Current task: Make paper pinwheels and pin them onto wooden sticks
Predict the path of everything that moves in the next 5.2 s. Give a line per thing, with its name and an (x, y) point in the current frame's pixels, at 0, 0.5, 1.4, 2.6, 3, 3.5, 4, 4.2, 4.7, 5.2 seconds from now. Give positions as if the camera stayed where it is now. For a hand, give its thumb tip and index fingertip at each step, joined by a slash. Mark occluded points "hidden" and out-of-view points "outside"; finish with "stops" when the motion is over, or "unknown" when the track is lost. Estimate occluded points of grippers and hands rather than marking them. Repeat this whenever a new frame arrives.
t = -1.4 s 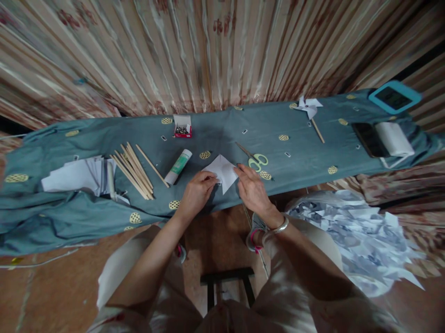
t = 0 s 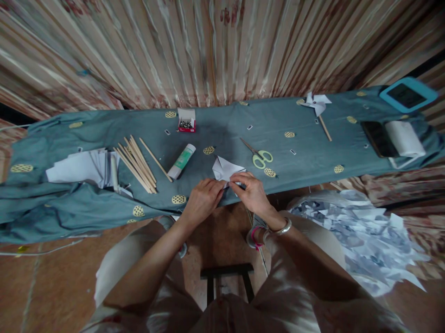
left hand: (223, 190)/(226, 185) (224, 190)/(229, 186) (224, 188)/(228, 186) (214, 181)/(219, 180) (224, 188)/(225, 183) (222, 188)/(224, 186) (223, 191)/(225, 186) (224, 191)/(228, 185) (224, 193)/(229, 189) (224, 192)/(229, 189)
right hand: (231, 182)/(227, 185) (232, 182)/(228, 183) (236, 183)/(223, 177) (239, 179)/(229, 170) (238, 183)/(228, 175) (238, 186)/(228, 176) (232, 184)/(229, 186) (232, 184)/(229, 185) (230, 183)/(230, 179) (230, 185)/(225, 183)

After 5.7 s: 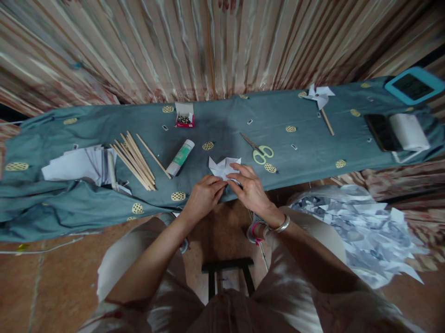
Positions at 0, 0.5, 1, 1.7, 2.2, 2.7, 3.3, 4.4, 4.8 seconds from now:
right hand: (229, 181)/(224, 178) (230, 181)/(222, 175) (232, 182)/(220, 176) (241, 171)/(231, 159) (241, 174)/(231, 170) (241, 179)/(232, 174) (233, 181)/(229, 180) (235, 179)/(233, 182) (235, 180)/(233, 181)

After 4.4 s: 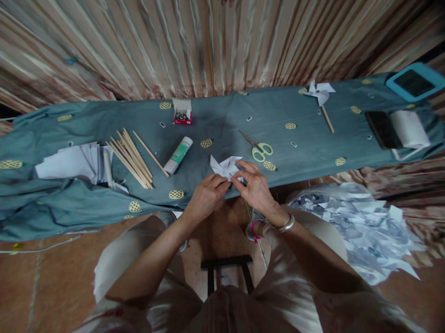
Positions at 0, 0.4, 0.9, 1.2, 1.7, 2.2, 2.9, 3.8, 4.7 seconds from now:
white paper pinwheel: (226, 168) (226, 168) (226, 168) (226, 167) (226, 168) (225, 167) (224, 167) (226, 168) (222, 160)
left hand: (228, 189)/(231, 186) (228, 188)/(231, 185) (228, 187)/(231, 186) (229, 187)/(232, 186) (228, 186)/(232, 185) (228, 186)/(231, 185) (227, 186)/(231, 185) (227, 187)/(231, 184) (218, 169)/(207, 152)
right hand: (234, 177)/(232, 180) (234, 178)/(232, 179) (234, 178)/(232, 179) (234, 178)/(232, 180) (234, 178)/(231, 179) (235, 179)/(224, 174) (239, 177)/(224, 171) (237, 174)/(236, 154) (237, 160)/(244, 137)

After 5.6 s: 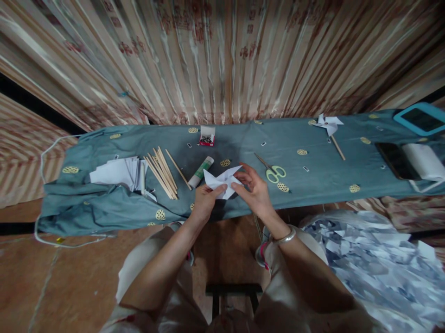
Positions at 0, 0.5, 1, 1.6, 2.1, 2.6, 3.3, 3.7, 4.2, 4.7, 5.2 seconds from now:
white paper pinwheel: (225, 181) (220, 182) (212, 181) (199, 177) (194, 177) (194, 176) (217, 171) (217, 172) (216, 172) (220, 173) (221, 174)
small metal thumbtack: hidden hidden hidden hidden hidden (227, 153) (237, 184) (237, 185) (237, 187) (238, 185) (243, 186)
left hand: (230, 185)/(225, 183) (225, 185)/(220, 183) (216, 182)/(213, 182) (203, 178)/(202, 180) (198, 179)/(197, 179) (198, 177)/(196, 176) (221, 172)/(217, 172) (222, 174)/(218, 171) (221, 173)/(217, 173) (226, 174)/(220, 172) (227, 175)/(220, 172)
right hand: (232, 184)/(237, 163) (226, 183)/(230, 168) (228, 175)/(227, 170) (209, 137)/(207, 139) (208, 138)/(205, 140) (227, 162)/(226, 164) (237, 185)/(236, 185) (239, 185)/(236, 188) (239, 189)/(235, 188) (239, 188)/(236, 190) (245, 187)/(240, 189)

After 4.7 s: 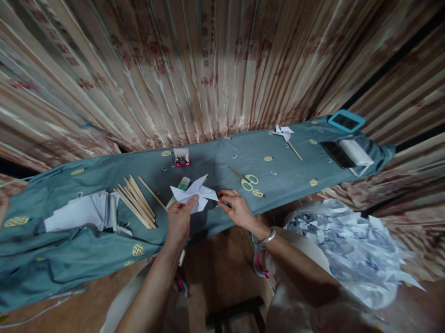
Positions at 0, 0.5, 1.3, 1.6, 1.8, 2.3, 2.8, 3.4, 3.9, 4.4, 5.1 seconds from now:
white paper pinwheel: (195, 194) (197, 195) (199, 196) (199, 195) (200, 195) (203, 195) (203, 196) (204, 196) (210, 198) (197, 192) (210, 197)
small metal thumbtack: (218, 201) (222, 201) (225, 201) (228, 200) (229, 197) (229, 197) (227, 202) (229, 202) (230, 201) (228, 201) (225, 201)
left hand: (201, 195)/(196, 193) (202, 195)/(197, 193) (204, 197)/(199, 195) (204, 197)/(199, 195) (205, 197)/(200, 194) (207, 196)/(202, 194) (208, 197)/(203, 194) (209, 198)/(204, 196) (215, 199)/(210, 199) (203, 195)/(200, 193) (216, 199)/(211, 198)
right hand: (219, 204)/(217, 206) (224, 202)/(220, 204) (228, 203)/(224, 205) (232, 201)/(227, 203) (233, 199)/(228, 201) (233, 200)/(228, 201) (229, 203)/(227, 207) (232, 204)/(230, 205) (232, 204)/(229, 207) (232, 201)/(228, 202) (229, 200)/(228, 201)

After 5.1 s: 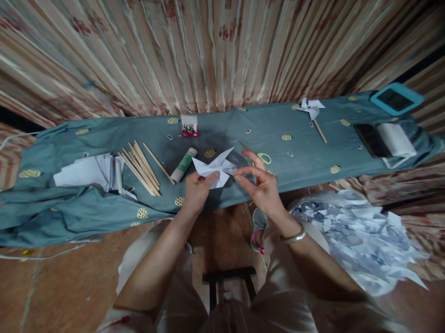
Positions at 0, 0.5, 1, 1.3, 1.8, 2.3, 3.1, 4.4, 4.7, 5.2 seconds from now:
white paper pinwheel: (216, 169) (224, 172) (223, 173) (223, 172) (222, 173) (220, 175) (225, 177) (224, 176) stops
left hand: (223, 172)/(216, 171) (232, 176)/(226, 172) (230, 177)/(225, 173) (230, 177)/(226, 173) (230, 179)/(227, 173) (230, 179)/(226, 174) (230, 180)/(225, 177) (230, 177)/(224, 173) stops
right hand: (237, 175)/(235, 175) (230, 175)/(229, 175) (229, 177)/(228, 176) (228, 177)/(228, 176) (228, 177)/(227, 177) (227, 176)/(229, 173) (227, 180)/(233, 159) (228, 177)/(234, 162) (227, 177)/(233, 161) (224, 176)/(229, 164)

